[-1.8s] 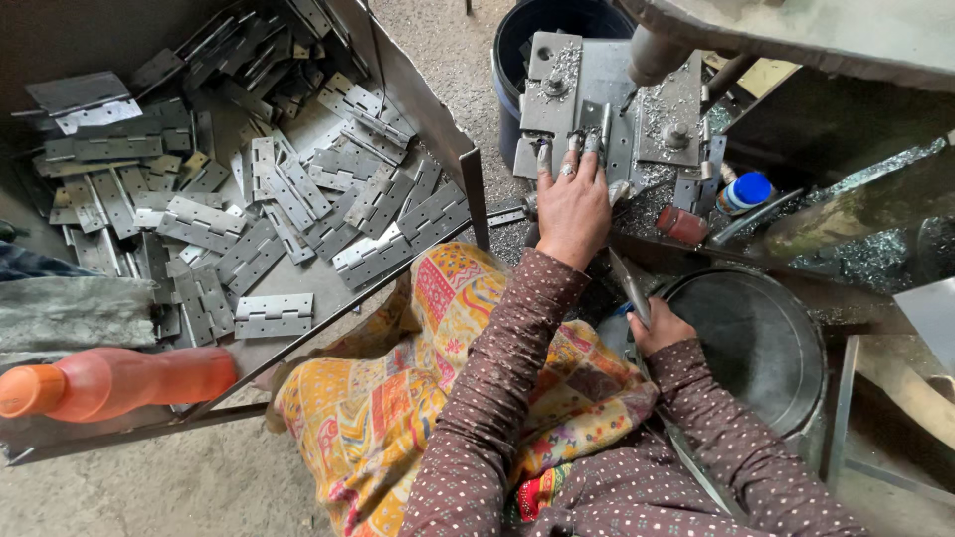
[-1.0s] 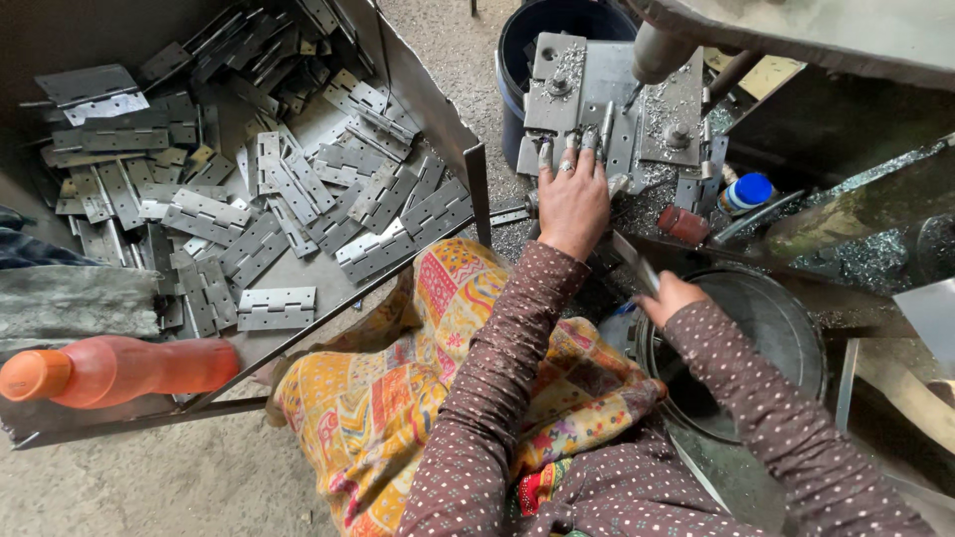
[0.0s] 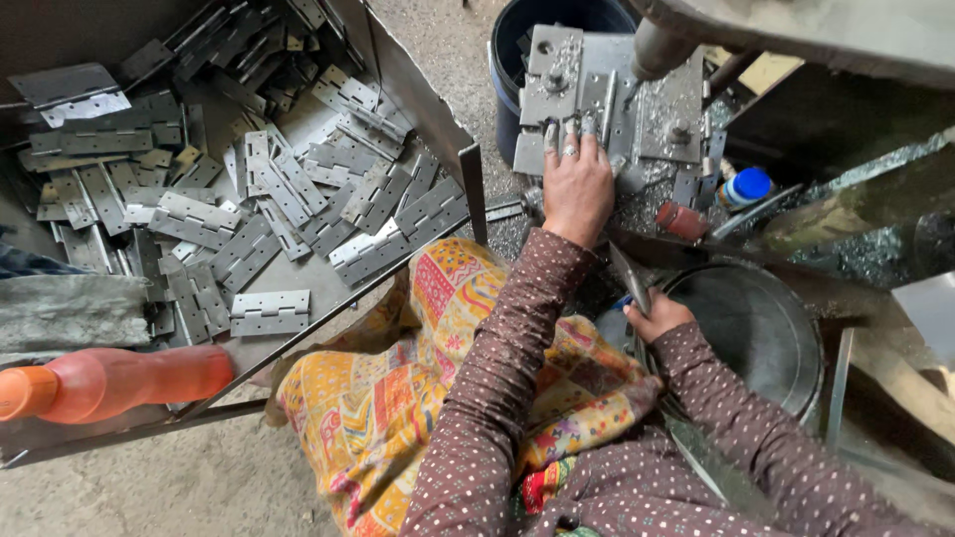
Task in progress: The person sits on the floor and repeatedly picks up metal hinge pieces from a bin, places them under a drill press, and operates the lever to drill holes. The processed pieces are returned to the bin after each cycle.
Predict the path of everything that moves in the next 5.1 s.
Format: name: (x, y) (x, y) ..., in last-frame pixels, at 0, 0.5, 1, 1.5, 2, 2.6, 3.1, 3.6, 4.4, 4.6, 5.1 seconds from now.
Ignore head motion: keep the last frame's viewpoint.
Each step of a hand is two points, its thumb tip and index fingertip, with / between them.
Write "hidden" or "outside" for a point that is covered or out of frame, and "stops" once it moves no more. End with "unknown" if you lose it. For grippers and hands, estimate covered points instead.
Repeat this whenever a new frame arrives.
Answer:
metal drill press lever: (630, 279) (631, 270) (640, 261) (640, 261) (636, 270) (671, 241) (678, 242) (673, 240) (636, 253) stops
steel butt hinge: (607, 110) (604, 107) (609, 92) (611, 81) (609, 68) (609, 68) (609, 68) (609, 68) (609, 68) (609, 68) hidden
steel butt hinge: (369, 254) (369, 254) (369, 254) (369, 254) (369, 254) (387, 245) (379, 241) (377, 245) (602, 162) (603, 163) (603, 144)
left hand: (597, 164)/(590, 151) (598, 163)/(590, 155) (602, 145)/(593, 136) (602, 139)/(592, 134) (598, 154)/(592, 140) (383, 245)/(346, 249) (380, 243)/(342, 242) (361, 254)/(362, 246) (593, 210)/(590, 176) (594, 219)/(583, 194) (595, 195)/(587, 180)
right hand: (624, 311)/(641, 302) (627, 303)/(653, 297) (630, 297)/(663, 286) (631, 295)/(660, 289) (620, 302)/(640, 291) (694, 259)/(706, 249) (698, 259)/(707, 247) (691, 255)/(702, 243) (645, 270)/(657, 251) stops

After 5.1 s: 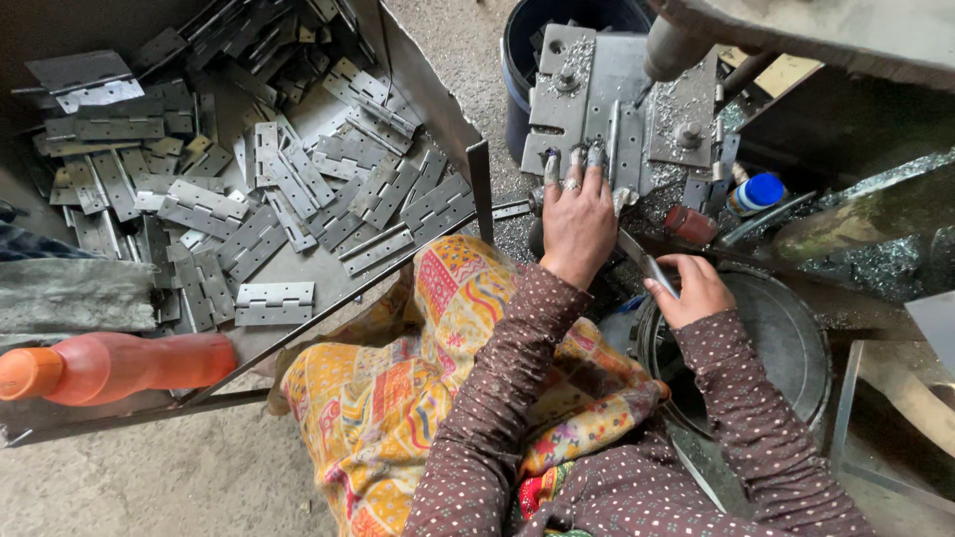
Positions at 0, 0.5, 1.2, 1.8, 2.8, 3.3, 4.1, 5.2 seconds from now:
metal drill press lever: (646, 264) (630, 282) (645, 265) (645, 260) (640, 259) (638, 256) (630, 282) (645, 262)
steel butt hinge: (613, 146) (615, 134) (617, 111) (624, 78) (644, 194) (577, 141) (615, 131) (618, 118)
left hand: (604, 198)/(596, 182) (601, 189)/(597, 173) (604, 162)/(602, 149) (609, 134)/(605, 127) (627, 215)/(622, 207) (596, 169)/(592, 138) (609, 174)/(601, 152) (605, 171)/(599, 162)
right hand: (648, 280)/(665, 259) (613, 313)/(645, 286) (639, 306)/(674, 288) (637, 301)/(675, 287) (652, 272)/(677, 247) (650, 274)/(673, 251) (622, 309)/(649, 289) (634, 297)/(669, 284)

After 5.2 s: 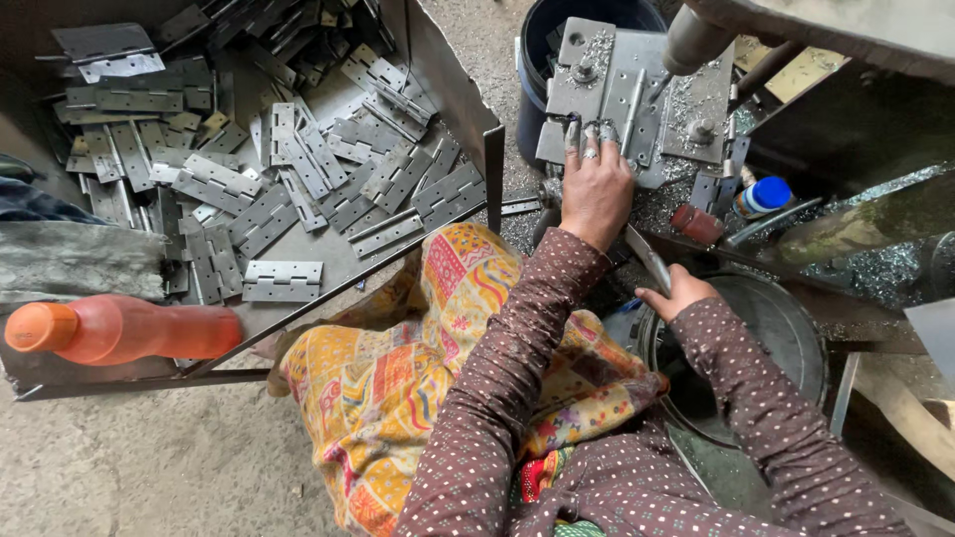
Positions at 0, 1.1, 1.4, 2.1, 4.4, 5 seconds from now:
metal drill press lever: (649, 261) (636, 281) (643, 269) (650, 258) hidden hidden
steel butt hinge: (633, 113) (631, 106) (632, 108) (641, 70) hidden hidden
steel butt hinge: (282, 280) (282, 280) (282, 280) (282, 280) (300, 239) (308, 288)
left hand: (616, 167)/(610, 158) (622, 160)/(610, 148) (620, 162)/(611, 149) (624, 133)/(618, 129) (353, 199)/(347, 176) (327, 238)/(297, 230)
right hand: (637, 295)/(672, 285) (625, 300)/(650, 288) (627, 303)/(658, 284) (638, 296)/(672, 284) (540, 260)/(548, 250) (464, 318)/(470, 306)

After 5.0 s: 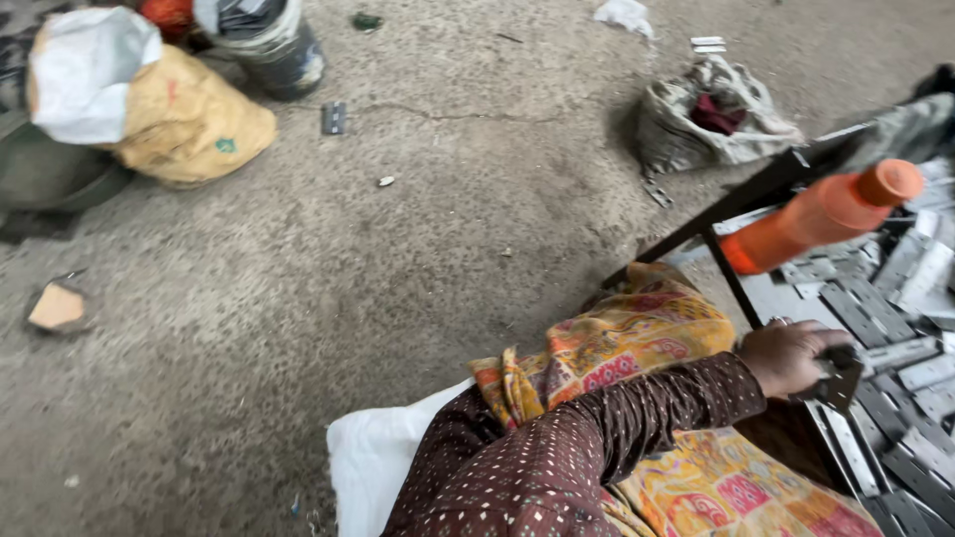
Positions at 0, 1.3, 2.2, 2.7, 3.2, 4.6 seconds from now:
steel butt hinge: (839, 376) (789, 418) (796, 424) outside outside outside
left hand: (840, 371)/(854, 343) (774, 395)/(780, 369) (748, 401)/(760, 381) (782, 475)/(807, 473) outside outside
right hand: (674, 467)/(681, 473) outside outside outside outside outside

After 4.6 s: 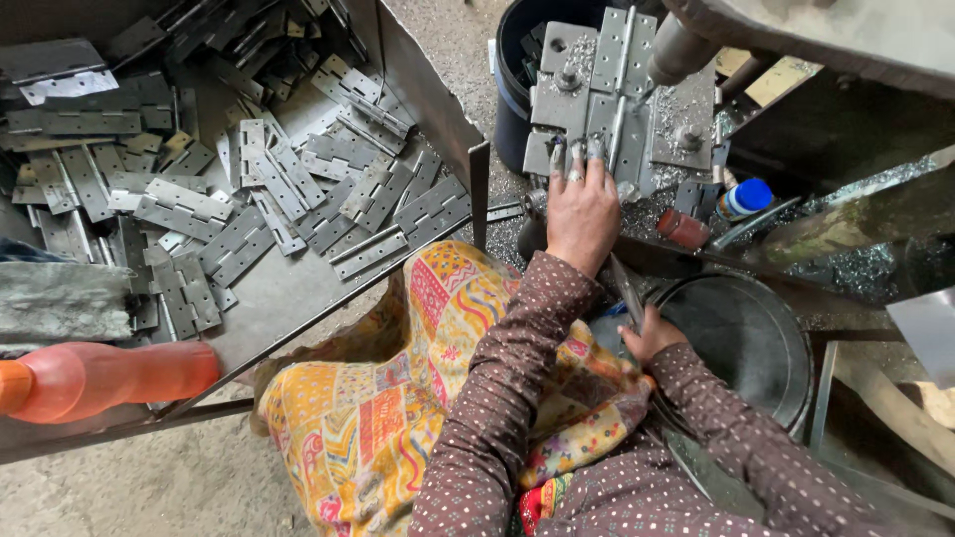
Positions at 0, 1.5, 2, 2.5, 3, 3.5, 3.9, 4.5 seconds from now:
metal drill press lever: (627, 291) (621, 289) (635, 264) (635, 266) (636, 265) (631, 277) (630, 277) (638, 263)
steel butt hinge: (615, 137) (621, 72) (615, 168) (628, 141) (610, 166) (619, 139) (595, 88) (610, 123)
left hand: (603, 187)/(597, 169) (605, 124)/(599, 122) (605, 219)/(601, 201) (633, 180)/(630, 168) (628, 208)/(596, 179) (615, 186)/(603, 158) (576, 166)/(574, 144) (596, 170)/(582, 165)
right hand: (619, 322)/(644, 307) (617, 314)/(643, 303) (646, 279)/(667, 258) (649, 272)/(670, 255) (653, 276)/(668, 262) (621, 303)/(651, 273) (616, 311)/(650, 285) (631, 304)/(668, 287)

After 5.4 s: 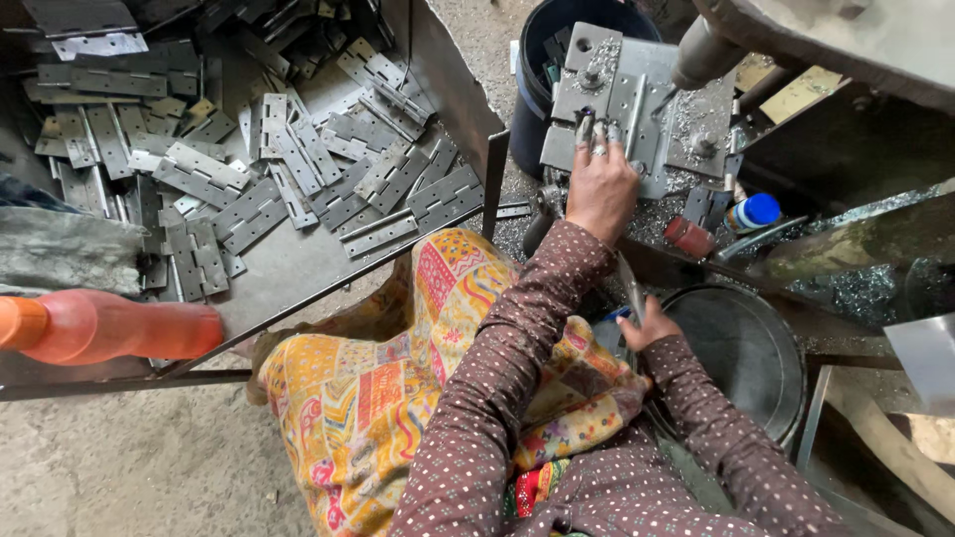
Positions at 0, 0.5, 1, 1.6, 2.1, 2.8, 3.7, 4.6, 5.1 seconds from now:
metal drill press lever: (630, 285) (629, 288) (629, 287) (674, 256) (694, 258) (682, 269) (641, 268) (628, 286) (641, 268)
steel butt hinge: (634, 118) (644, 97) (646, 72) stops
steel butt hinge: (391, 178) (391, 178) (391, 178) (391, 178) (402, 170) (379, 193) (632, 143) stops
left hand: (617, 165)/(609, 156) (627, 154)/(620, 148) (622, 142)/(619, 139) (382, 233)/(372, 217) (394, 193)/(385, 172) (385, 200)/(378, 181) (613, 195)/(609, 180) (612, 195)/(609, 191) (613, 200)/(610, 195)
right hand: (616, 313)/(647, 293) (614, 310)/(646, 289) (613, 308)/(642, 290) (694, 267)/(710, 257) (719, 269)/(729, 262) (703, 277)/(712, 270) (660, 283)/(666, 274) (618, 311)/(644, 296) (626, 302)/(657, 285)

